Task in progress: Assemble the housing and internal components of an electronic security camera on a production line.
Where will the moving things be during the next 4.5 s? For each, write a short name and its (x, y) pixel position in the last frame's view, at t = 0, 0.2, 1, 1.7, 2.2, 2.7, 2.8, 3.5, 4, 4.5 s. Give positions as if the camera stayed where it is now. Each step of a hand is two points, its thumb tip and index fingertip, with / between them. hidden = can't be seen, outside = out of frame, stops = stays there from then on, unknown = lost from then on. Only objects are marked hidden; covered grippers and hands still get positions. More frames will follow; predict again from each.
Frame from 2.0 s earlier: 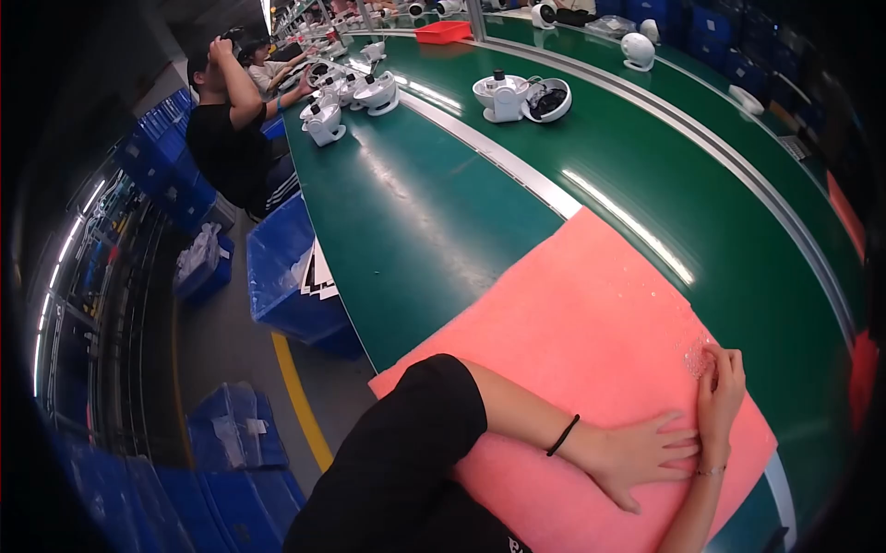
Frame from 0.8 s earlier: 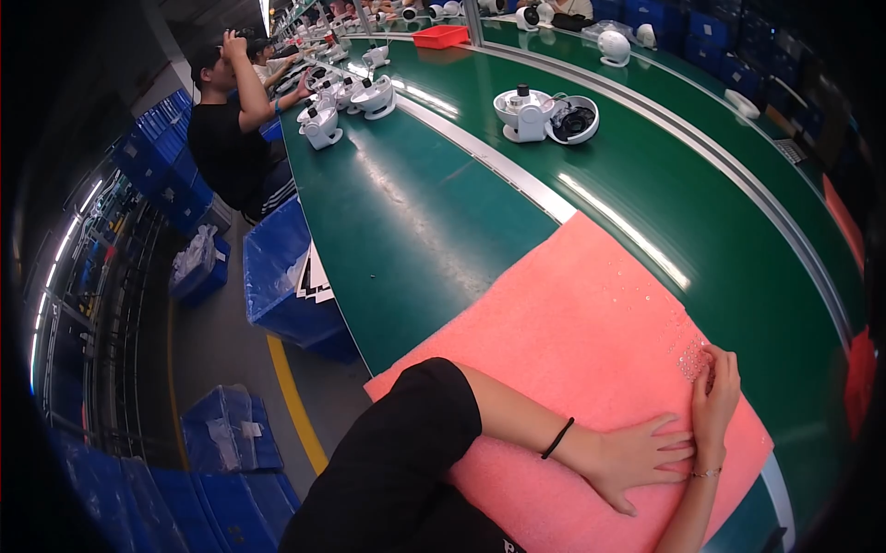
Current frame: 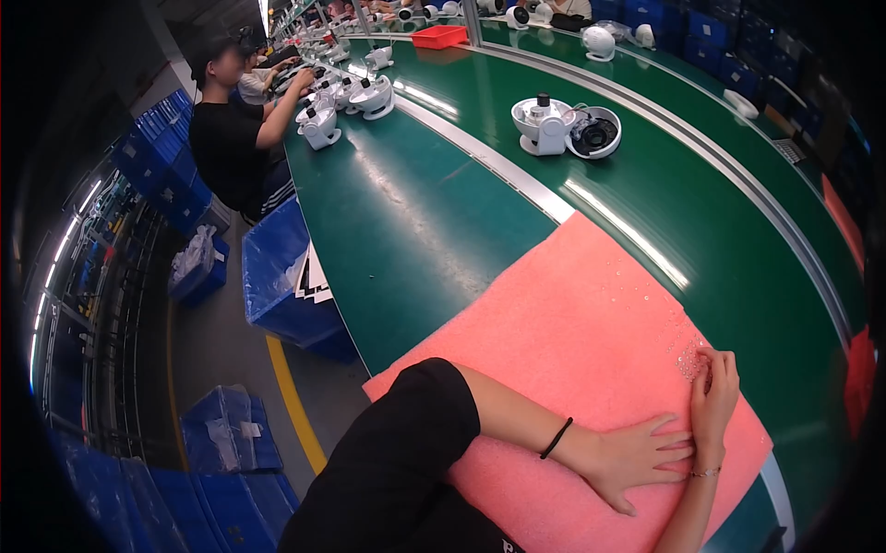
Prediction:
white camera body with lens: (543, 126) (543, 126) (564, 134) (589, 144) (709, 264) (686, 379) (677, 378) stops
black and white camera front cover: (592, 133) (592, 133) (592, 133) (699, 191) (705, 349) (674, 443) (672, 446) (629, 480) (639, 471) (637, 471)
right hand: (706, 371)/(703, 354) (706, 369)/(704, 354) (698, 372)/(699, 362) (688, 370)/(695, 349) (673, 414)/(669, 377) (651, 496)/(645, 491) (649, 499)/(644, 499) (633, 515)/(647, 521) (644, 497)/(697, 465) (649, 498)/(690, 471)

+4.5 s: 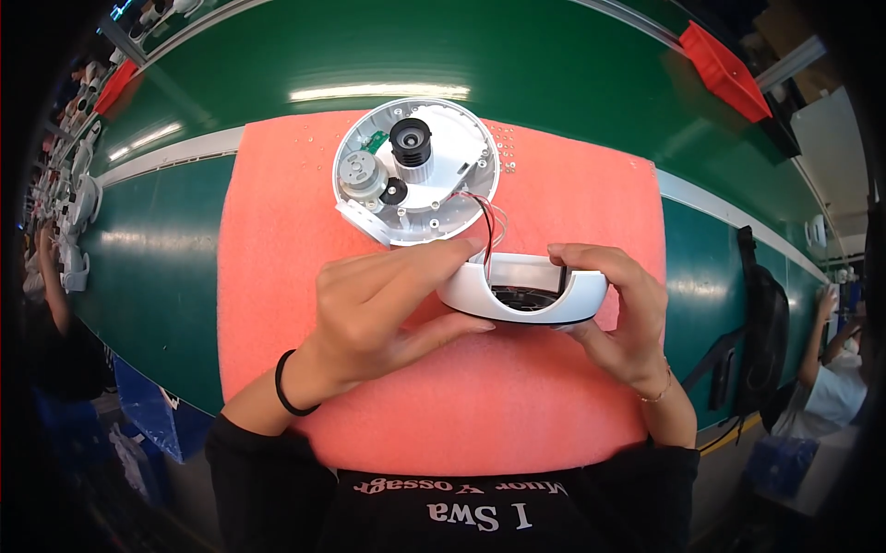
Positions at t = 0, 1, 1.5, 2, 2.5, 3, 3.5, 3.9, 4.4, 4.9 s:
white camera body with lens: (415, 171) (415, 171) (410, 169) (479, 351) (433, 336) (458, 312) (458, 307) (440, 296) (440, 292) (446, 292)
black and white camera front cover: (523, 292) (512, 289) (533, 207) (550, 435) (549, 354) (512, 384) (492, 387) (495, 367) (477, 368) (484, 371)
left hand: (478, 319)/(468, 250) (466, 330)/(456, 234) (421, 224)/(346, 158) (439, 329)/(500, 261) (437, 412)/(416, 378) (404, 394)/(396, 373) (457, 440)/(425, 322) (452, 400)/(362, 371) (444, 396)/(367, 363) (453, 394)/(438, 310)
right hand: (555, 317)/(569, 259) (530, 332)/(552, 243) (594, 251)/(550, 210) (604, 440)/(569, 372) (615, 373)/(570, 254) (568, 412)/(545, 303) (543, 401)/(546, 326) (531, 297)/(564, 303) (503, 417)/(488, 361) (508, 352)/(497, 286)

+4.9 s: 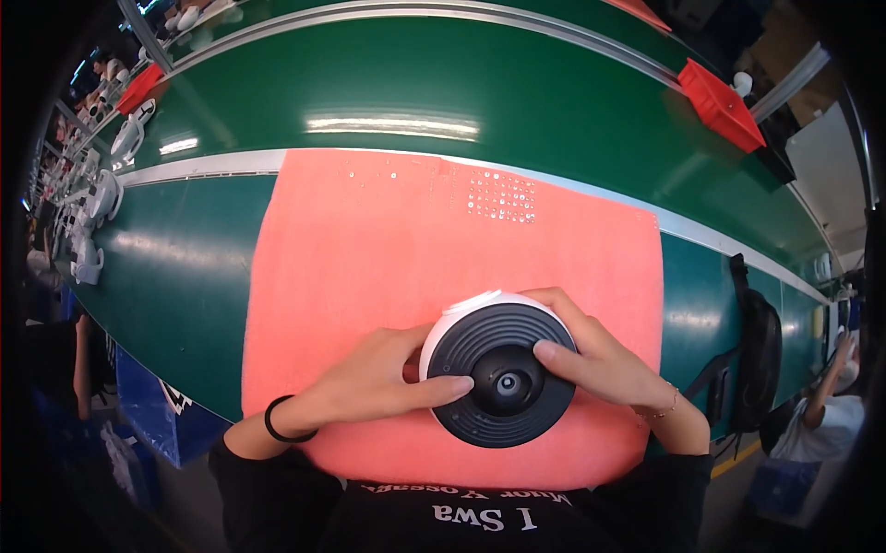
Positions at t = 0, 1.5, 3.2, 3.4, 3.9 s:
white camera body with lens: (471, 307) (712, 186) stops
black and white camera front cover: (503, 373) (728, 171) stops
left hand: (474, 395)/(459, 326) (531, 303)/(530, 233) stops
right hand: (524, 357)/(513, 304) (517, 139)/(500, 153) (489, 188)/(488, 189) stops

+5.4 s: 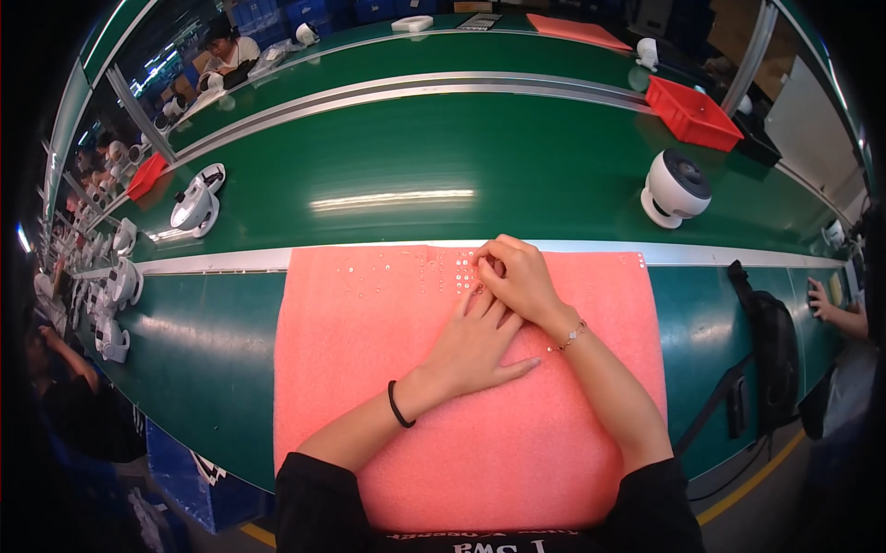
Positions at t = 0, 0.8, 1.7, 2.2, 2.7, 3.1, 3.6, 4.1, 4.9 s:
white camera body with lens: (194, 210) (194, 210) (194, 210) (194, 210) (194, 210) (194, 210) (194, 210) (194, 210) (285, 192)
left hand: (534, 361)/(524, 301) (517, 367)/(507, 311) stops
right hand: (482, 262)/(481, 262) (470, 270)/(466, 268) (466, 270)/(464, 269) unknown

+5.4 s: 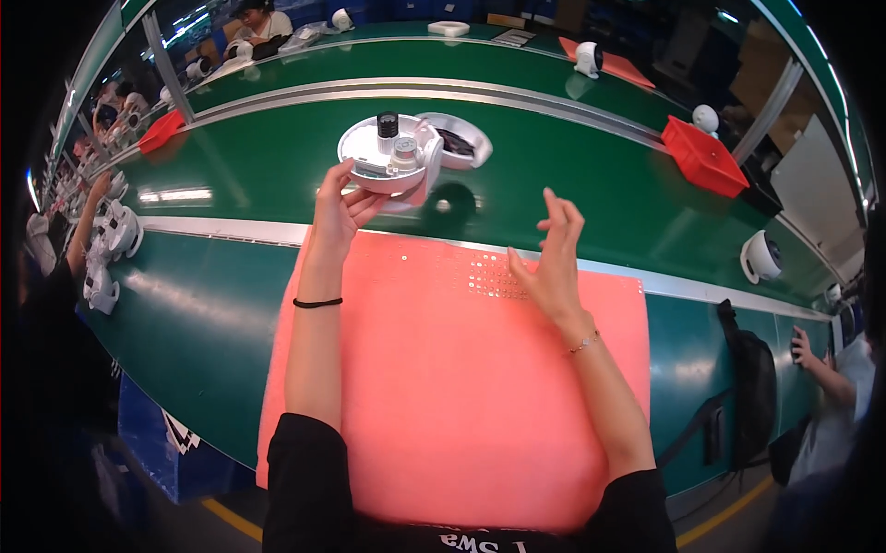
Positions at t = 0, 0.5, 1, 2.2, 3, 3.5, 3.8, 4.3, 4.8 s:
white camera body with lens: (388, 156) (463, 214) (444, 439) (436, 402) (426, 393) (463, 431) stops
black and white camera front cover: (458, 142) (559, 294) (520, 517) (486, 456) (465, 443) (496, 512) (503, 523) stops
left hand: (344, 159)/(361, 167) (409, 162)/(443, 177) (519, 435)/(490, 435) (455, 508)/(411, 464) (429, 478)/(374, 460) (442, 539)/(421, 494) (446, 544)/(427, 503) (447, 546)/(427, 509) (447, 538)/(431, 501)
right hand: (517, 252)/(543, 197) (587, 318)/(594, 301) (556, 505)/(537, 447) (511, 451)/(509, 412) (485, 411)/(505, 387) (531, 523)/(531, 456) (534, 534)/(543, 470) (540, 526)/(543, 481) (537, 527)/(532, 483)

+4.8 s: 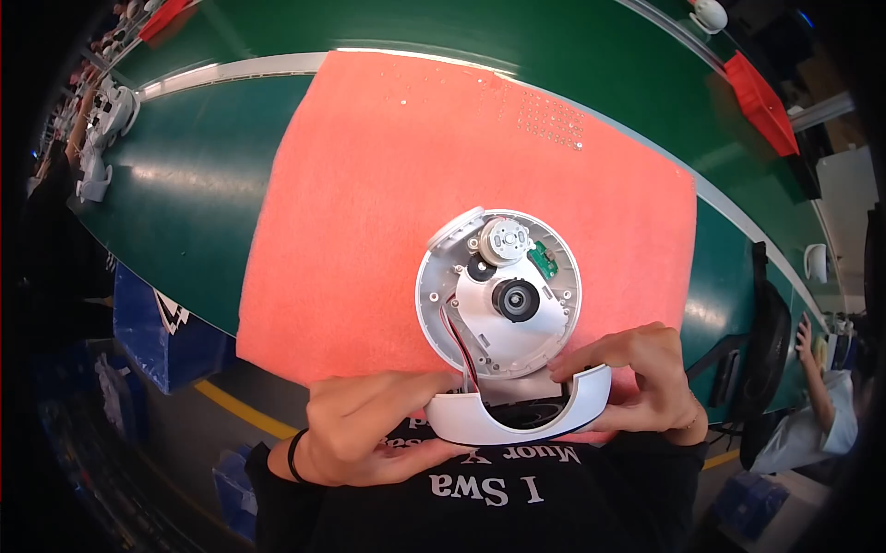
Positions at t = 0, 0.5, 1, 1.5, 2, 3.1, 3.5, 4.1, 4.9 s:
white camera body with lens: (498, 293) (498, 293) (457, 240) (460, 237) (456, 238) (509, 169) outside (604, 74) (639, 85)
black and white camera front cover: (519, 413) (527, 393) (511, 304) (506, 299) (496, 295) (515, 241) (462, 23) (627, 50) (660, 66)
left hand: (460, 427)/(452, 378) (468, 431)/(446, 385) (457, 362)/(405, 330) (457, 363)/(390, 341) (461, 364)/(391, 337) (483, 290)/(461, 147) (374, 6)/(430, 18) (537, 247)/(547, 173) unknown
right hand: (565, 427)/(571, 370) (569, 412)/(567, 320) (540, 279)/(550, 245) (524, 237)/(562, 247) (539, 383)/(475, 330) (503, 245)/(550, 119) (473, 109)/outside (636, 63)/(614, 74) (543, 120)/(537, 115)

